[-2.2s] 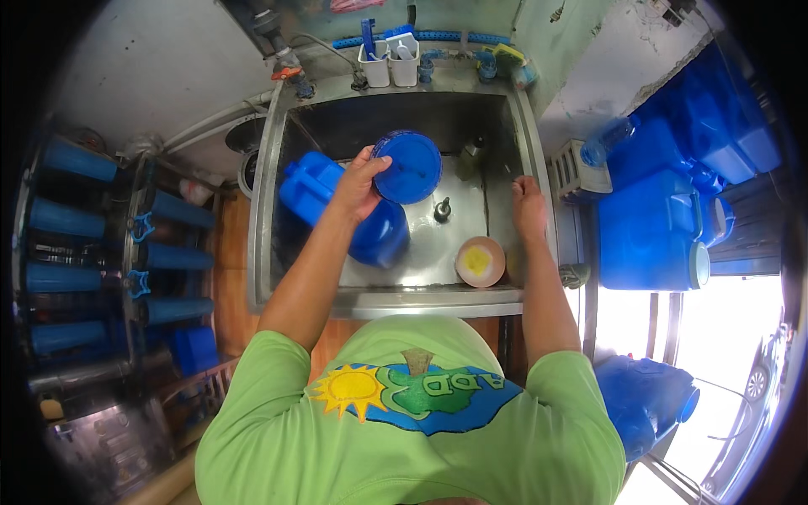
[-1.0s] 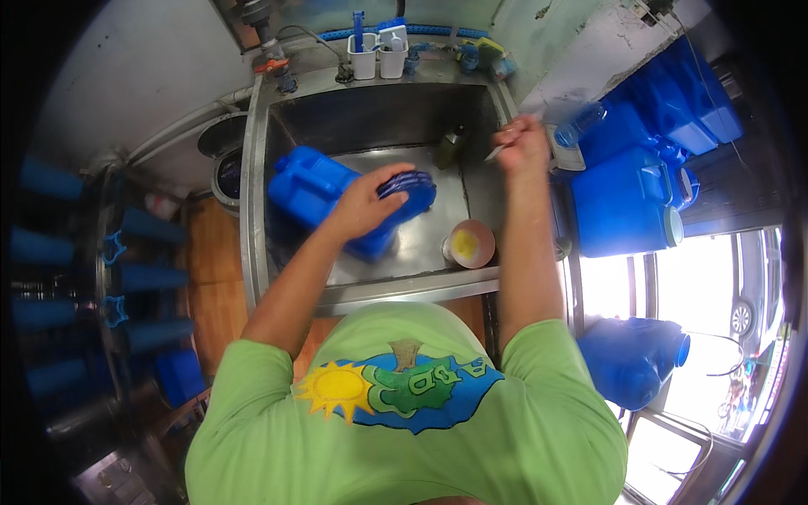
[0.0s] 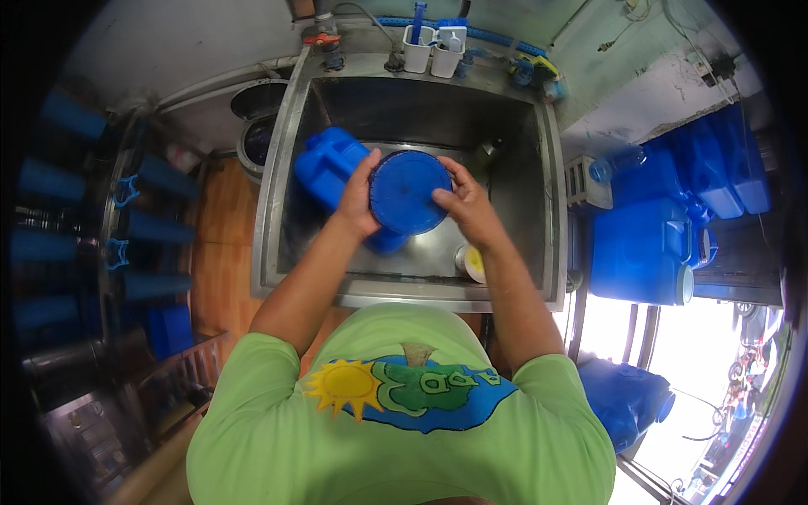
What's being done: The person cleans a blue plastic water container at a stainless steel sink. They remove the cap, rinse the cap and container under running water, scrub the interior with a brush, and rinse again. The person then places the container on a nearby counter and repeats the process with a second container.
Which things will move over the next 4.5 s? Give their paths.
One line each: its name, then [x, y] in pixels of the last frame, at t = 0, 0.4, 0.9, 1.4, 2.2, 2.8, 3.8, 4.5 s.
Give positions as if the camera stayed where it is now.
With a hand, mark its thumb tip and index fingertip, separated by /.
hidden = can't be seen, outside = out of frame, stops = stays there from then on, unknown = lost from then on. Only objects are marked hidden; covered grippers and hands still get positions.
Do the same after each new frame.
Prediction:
large round blue lid: [410, 192] [401, 202] [410, 194] [380, 186] [483, 171] [464, 191] [345, 170] [401, 174]
large purple plastic seal: [410, 154] [407, 169] [418, 168] [383, 166] [237, 141] [252, 148] hidden hidden
small blue cap: hidden hidden hidden hidden hidden hidden [368, 136] [424, 175]
small purple plastic seal: hidden hidden hidden hidden hidden hidden [378, 135] [428, 175]
left hand: [373, 150]/[404, 159] [379, 174]/[379, 170] [302, 144]/[307, 146] [357, 159]/[357, 155] [214, 134]/[221, 136] [244, 134]/[246, 137] [363, 157]/[361, 101] [404, 173]/[418, 155]
right hand: [436, 194]/[434, 162] [416, 201]/[424, 167] [429, 209]/[439, 183] [395, 197]/[403, 178] [476, 202]/[489, 191] [458, 216]/[468, 204] [381, 145]/[370, 140] [413, 189]/[411, 178]

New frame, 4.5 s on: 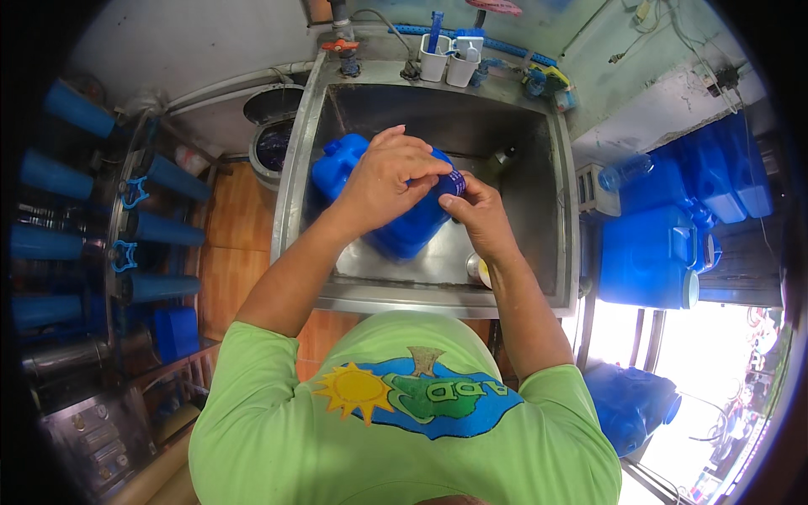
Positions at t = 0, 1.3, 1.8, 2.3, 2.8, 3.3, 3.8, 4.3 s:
large round blue lid: [427, 183] [421, 206] [420, 219] [425, 194] [430, 189] [426, 198] [430, 207] [433, 180]
small blue cap: [451, 184] [448, 194] [443, 201] [434, 194] [449, 197] [454, 199] [450, 199] [444, 189]
small purple plastic seal: [454, 184] [450, 194] [446, 200] [434, 192] [428, 190] [404, 204] [408, 189] [390, 176]
left hand: [431, 182]/[446, 165] [437, 191]/[441, 177] [433, 188]/[438, 188] [422, 182]/[420, 185] [410, 183]/[408, 187] [404, 176]/[412, 188] [421, 199]/[418, 198] [387, 156]/[389, 161]
right hand: [440, 198]/[436, 186] [432, 206]/[431, 194] [430, 213]/[431, 202] [422, 205]/[424, 194] [433, 210]/[435, 193] [467, 192]/[447, 188] [465, 195]/[445, 185] [440, 196]/[449, 182]

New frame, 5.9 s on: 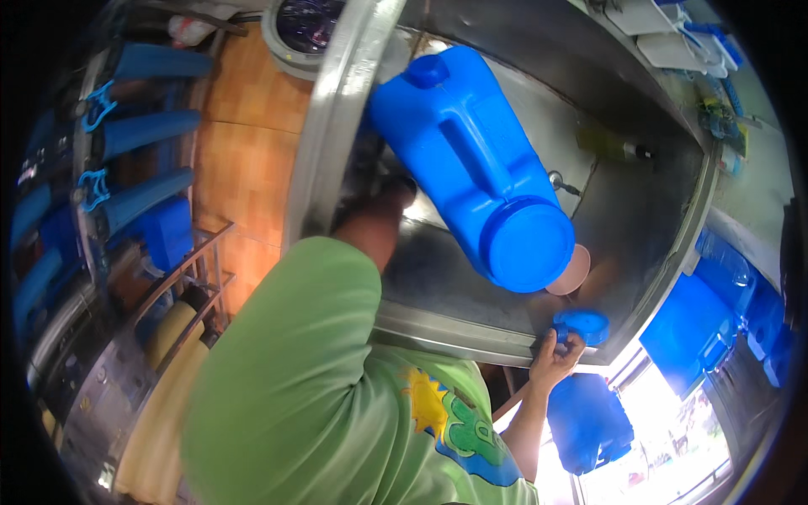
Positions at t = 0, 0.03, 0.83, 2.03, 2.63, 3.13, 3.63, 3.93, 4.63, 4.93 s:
large round blue lid: [582, 328] [581, 329] [580, 324] [567, 267] [540, 256] stops
left hand: [405, 180]/[400, 175] [408, 187]/[403, 182] outside [541, 232]/[556, 185] [539, 219]/[554, 176] [527, 227]/[543, 181] [529, 225]/[542, 179] [533, 223]/[545, 178] stops
right hand: [552, 332]/[564, 337] [552, 331]/[564, 336] [550, 326]/[566, 329] [567, 264]/[574, 264] [546, 255]/[551, 235] [532, 248]/[526, 247] [546, 248]/[541, 248] [533, 262]/[532, 247] [531, 264]/[529, 254] [534, 266]/[532, 256]

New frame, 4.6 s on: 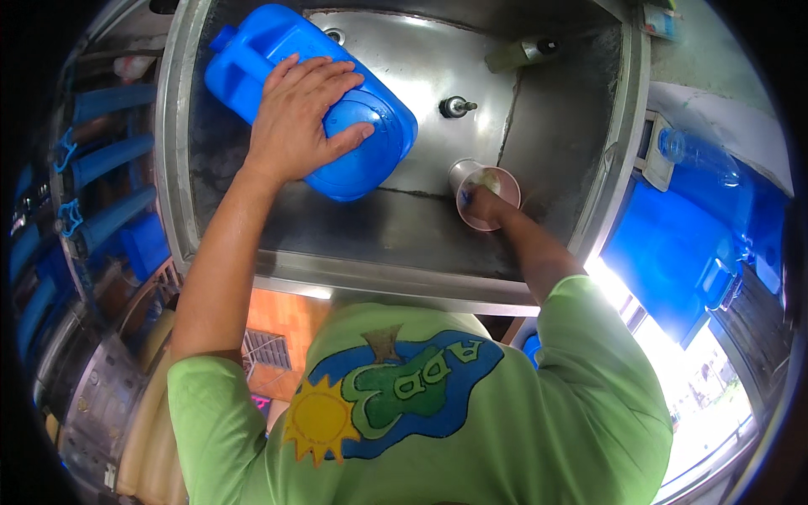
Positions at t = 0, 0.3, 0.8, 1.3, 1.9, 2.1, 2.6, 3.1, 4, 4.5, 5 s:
large round blue lid: [471, 197] [472, 196] [503, 203] [475, 141] [423, 32] [414, 17] [419, 11] [428, 20] outside outside outside
right hand: [465, 205]/[464, 196] [470, 207]/[468, 197] [505, 189]/[499, 182] [515, 124]/[500, 117] outside outside outside outside outside [451, 10]/outside [450, 16]/outside

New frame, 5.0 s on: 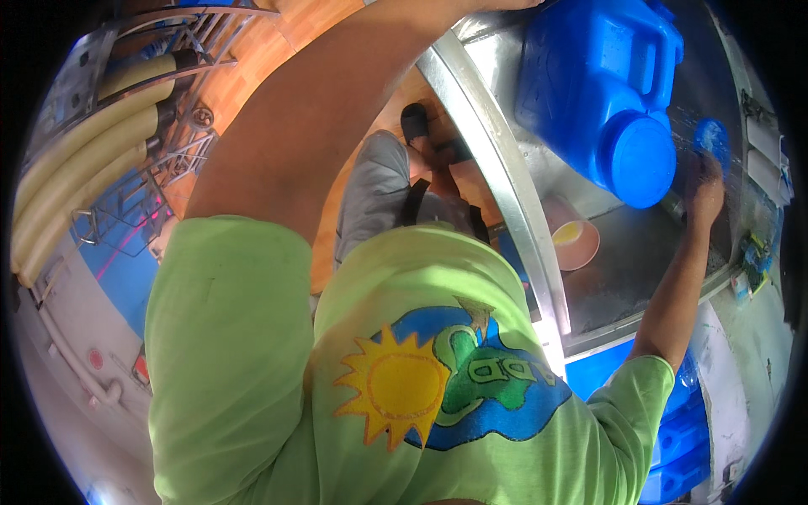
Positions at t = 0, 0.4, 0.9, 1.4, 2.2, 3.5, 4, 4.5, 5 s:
large round blue lid: [712, 144] [714, 145] [701, 136] [708, 156] [698, 151] [722, 176] [702, 132] [701, 152] [703, 149]
right hand: [692, 160]/[698, 147] [693, 155]/[698, 145] [686, 157]/[689, 146] [682, 154]/[687, 147] [717, 150]/[705, 142] [743, 185]/[737, 171] [728, 149]/[726, 142] [723, 157]/[720, 152] [708, 157]/[711, 154]

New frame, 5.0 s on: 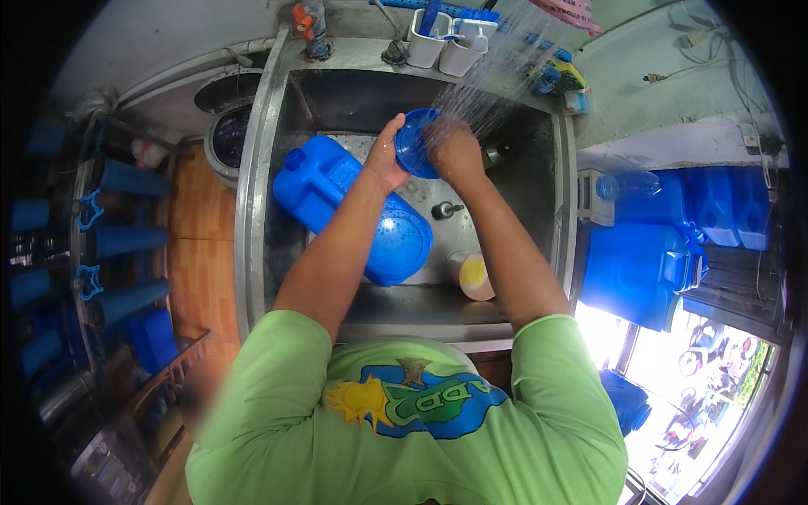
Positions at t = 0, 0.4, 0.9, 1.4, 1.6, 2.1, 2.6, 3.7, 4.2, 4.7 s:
large round blue lid: [420, 143] [432, 147] [441, 154] [434, 156] [427, 141] [414, 121] [428, 146] [447, 152] [404, 141] [433, 157]
left hand: [401, 111]/[429, 119] [425, 122]/[429, 114] [446, 108]/[447, 107] [445, 106]/[441, 106] [416, 95]/[419, 108] [388, 98]/[425, 107] [361, 87]/[362, 93] [426, 117]/[440, 125] [383, 110]/[401, 115] [414, 119]/[428, 131]
right hand: [429, 139]/[430, 129] [445, 124]/[433, 123] [447, 122]/[437, 116] [447, 121]/[434, 116] [439, 117]/[427, 115] [400, 127]/[406, 108] [430, 171]/[414, 151] [447, 141]/[445, 144] [407, 119]/[405, 115] [433, 168]/[428, 152]

